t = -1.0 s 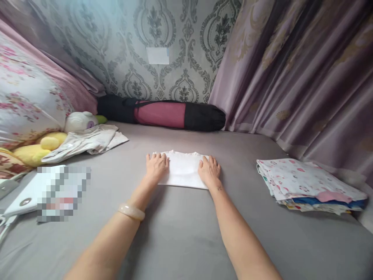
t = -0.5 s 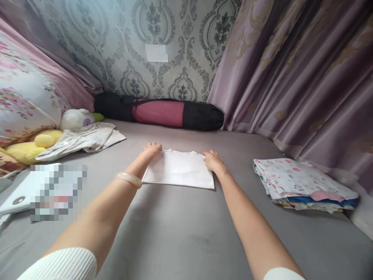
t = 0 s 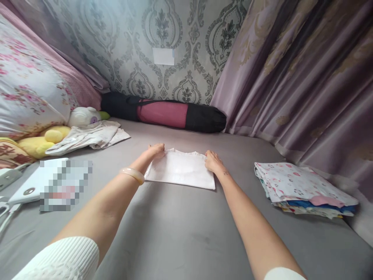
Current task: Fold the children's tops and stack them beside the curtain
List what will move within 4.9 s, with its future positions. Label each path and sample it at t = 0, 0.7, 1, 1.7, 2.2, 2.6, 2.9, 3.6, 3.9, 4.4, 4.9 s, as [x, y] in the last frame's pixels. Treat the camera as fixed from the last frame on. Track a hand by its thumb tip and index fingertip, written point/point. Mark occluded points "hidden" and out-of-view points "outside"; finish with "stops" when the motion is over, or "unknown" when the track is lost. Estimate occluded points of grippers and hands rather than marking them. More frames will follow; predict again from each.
white folded children's top: [182, 169] [182, 165] [185, 148] [184, 162] [182, 169] stops
left hand: [162, 155]/[164, 153] [160, 147]/[160, 147] [160, 133]/[161, 131] [152, 160]/[158, 161] [148, 175]/[156, 175] [161, 170]/[164, 170] [183, 164]/[184, 158] [184, 164]/[186, 158] [183, 163]/[181, 157] [177, 160]/[172, 155] [169, 159]/[167, 154]
right hand: [208, 161]/[205, 157] [212, 155]/[209, 153] [218, 144]/[215, 141] [217, 173]/[210, 169] [215, 188]/[206, 185] [208, 179]/[202, 177] [188, 166]/[187, 156] [186, 165]/[186, 157] [187, 164]/[189, 157] [193, 163]/[199, 157] [199, 164]/[205, 158]

